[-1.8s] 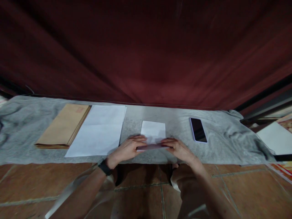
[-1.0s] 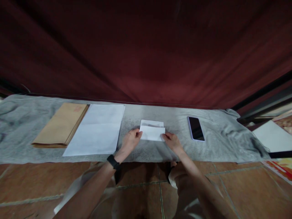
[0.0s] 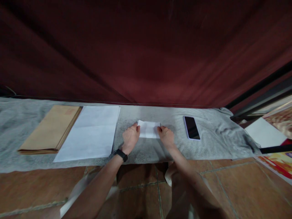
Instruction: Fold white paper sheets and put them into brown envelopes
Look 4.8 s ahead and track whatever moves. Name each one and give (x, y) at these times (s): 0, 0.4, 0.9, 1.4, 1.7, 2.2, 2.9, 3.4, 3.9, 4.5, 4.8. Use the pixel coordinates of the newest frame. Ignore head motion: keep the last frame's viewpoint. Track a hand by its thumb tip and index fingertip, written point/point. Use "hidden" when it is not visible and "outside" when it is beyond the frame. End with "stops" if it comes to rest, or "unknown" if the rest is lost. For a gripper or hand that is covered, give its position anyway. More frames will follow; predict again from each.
folded white paper sheet: (149, 130) (149, 129) (148, 129) (148, 128) (148, 129) (149, 128) (150, 129) (149, 129) (148, 129) (149, 128) (153, 121)
left hand: (138, 127)/(137, 128) (139, 126)/(136, 127) (140, 127)/(137, 126) (138, 127)/(136, 125) (136, 129)/(135, 126) (151, 133)/(150, 124) (145, 133)/(141, 124) (143, 133)/(140, 124) (140, 130)/(139, 123) (144, 129)/(144, 128) (141, 122)/(142, 120)
right hand: (159, 128)/(160, 132) (159, 128)/(162, 130) (150, 130)/(150, 123) (146, 132)/(150, 123) (147, 132)/(150, 123) (151, 133)/(150, 124) (163, 132)/(165, 124) (147, 140)/(151, 129) (150, 139)/(154, 130) (149, 140)/(150, 130) (155, 129)/(151, 126)

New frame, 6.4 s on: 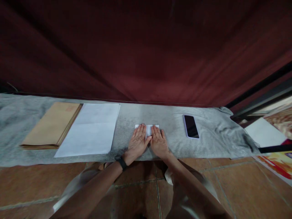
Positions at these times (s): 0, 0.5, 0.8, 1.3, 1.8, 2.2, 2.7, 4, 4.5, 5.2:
left hand: (149, 137)/(145, 127) (143, 137)/(140, 127) (141, 136)/(137, 127) (142, 136)/(138, 126) (147, 140)/(147, 129) (151, 147)/(150, 134) (145, 147)/(143, 134) (146, 138)/(147, 130) (145, 134)/(146, 125) (146, 134)/(142, 124)
right hand: (151, 138)/(152, 128) (157, 137)/(159, 128) (159, 134)/(161, 129) (157, 130)/(156, 131) (160, 128)/(160, 130) (153, 131)/(153, 124) (147, 146)/(150, 134) (154, 137)/(152, 132) (147, 134)/(148, 126) (157, 134)/(159, 125)

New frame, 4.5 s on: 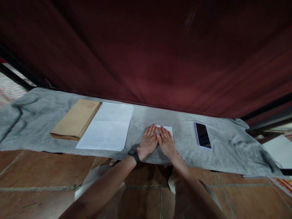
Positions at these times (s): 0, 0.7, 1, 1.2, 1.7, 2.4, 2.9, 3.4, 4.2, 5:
left hand: (156, 137)/(157, 128) (157, 137)/(154, 127) (156, 136)/(154, 127) (156, 136)/(154, 127) (153, 135)/(152, 127) (160, 147)/(162, 140) (161, 142)/(162, 137) (162, 140)/(163, 132) (153, 133)/(150, 130) (150, 137)/(149, 131)
right hand: (158, 137)/(159, 129) (168, 138)/(170, 130) (174, 139)/(177, 131) (172, 138)/(175, 129) (160, 148)/(164, 136) (166, 146)/(169, 136) (171, 136)/(170, 135) (171, 132)/(169, 134) (169, 136)/(166, 133) (170, 139)/(170, 133)

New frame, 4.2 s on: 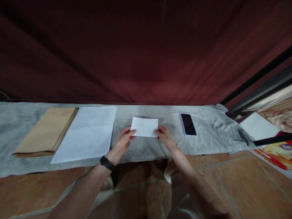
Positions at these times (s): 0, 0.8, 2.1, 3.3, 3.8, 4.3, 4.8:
folded white paper sheet: (145, 127) (145, 133) stops
left hand: (138, 131)/(135, 129) (137, 136)/(136, 130) (146, 141)/(144, 131) (143, 139)/(143, 130) (141, 137)/(138, 128) (138, 137)/(135, 128) (142, 136)/(140, 127)
right hand: (155, 131)/(153, 129) (157, 134)/(157, 128) (148, 144)/(147, 133) (151, 139)/(152, 131) (153, 135)/(155, 128) (146, 138)/(149, 128) (152, 137)/(153, 128)

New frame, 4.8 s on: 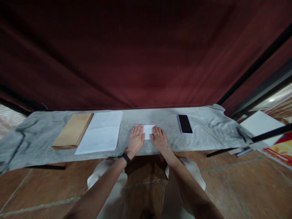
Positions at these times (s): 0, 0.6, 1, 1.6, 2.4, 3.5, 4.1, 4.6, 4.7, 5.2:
folded white paper sheet: (147, 132) (146, 132) (146, 132) (145, 132) (147, 122) (145, 133) (143, 133) (147, 130) stops
right hand: (152, 135)/(153, 128) (153, 134)/(154, 128) (144, 137)/(145, 130) (156, 134)/(158, 130) (155, 125)/(153, 127) (154, 133)/(157, 126) (152, 135)/(154, 128) (157, 128)/(159, 126) stops

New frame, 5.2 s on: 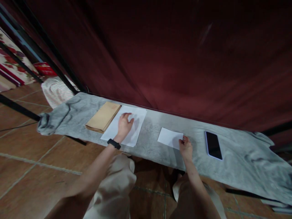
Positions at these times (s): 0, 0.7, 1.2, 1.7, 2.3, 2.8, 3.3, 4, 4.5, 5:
brown envelope: (103, 116) (105, 115) (104, 112) (138, 117) (159, 126) (168, 132) (153, 117) (157, 124) (162, 127) (167, 128)
left hand: (133, 120)/(131, 115) (108, 122)/(97, 117) (100, 114)/(96, 111) (140, 122)/(141, 123) (156, 131)/(158, 132) (156, 128)/(160, 127) (156, 126)/(154, 125) (160, 133)/(157, 131) (163, 137)/(161, 134) (167, 147)/(165, 148)
right hand: (181, 140)/(182, 137) (179, 141)/(183, 135) (178, 141)/(183, 135) (178, 141)/(183, 136) (178, 142)/(182, 135) (177, 142)/(178, 137) (173, 134)/(171, 131) (171, 135)/(169, 134) (171, 136)/(170, 136) (178, 136)/(177, 137)

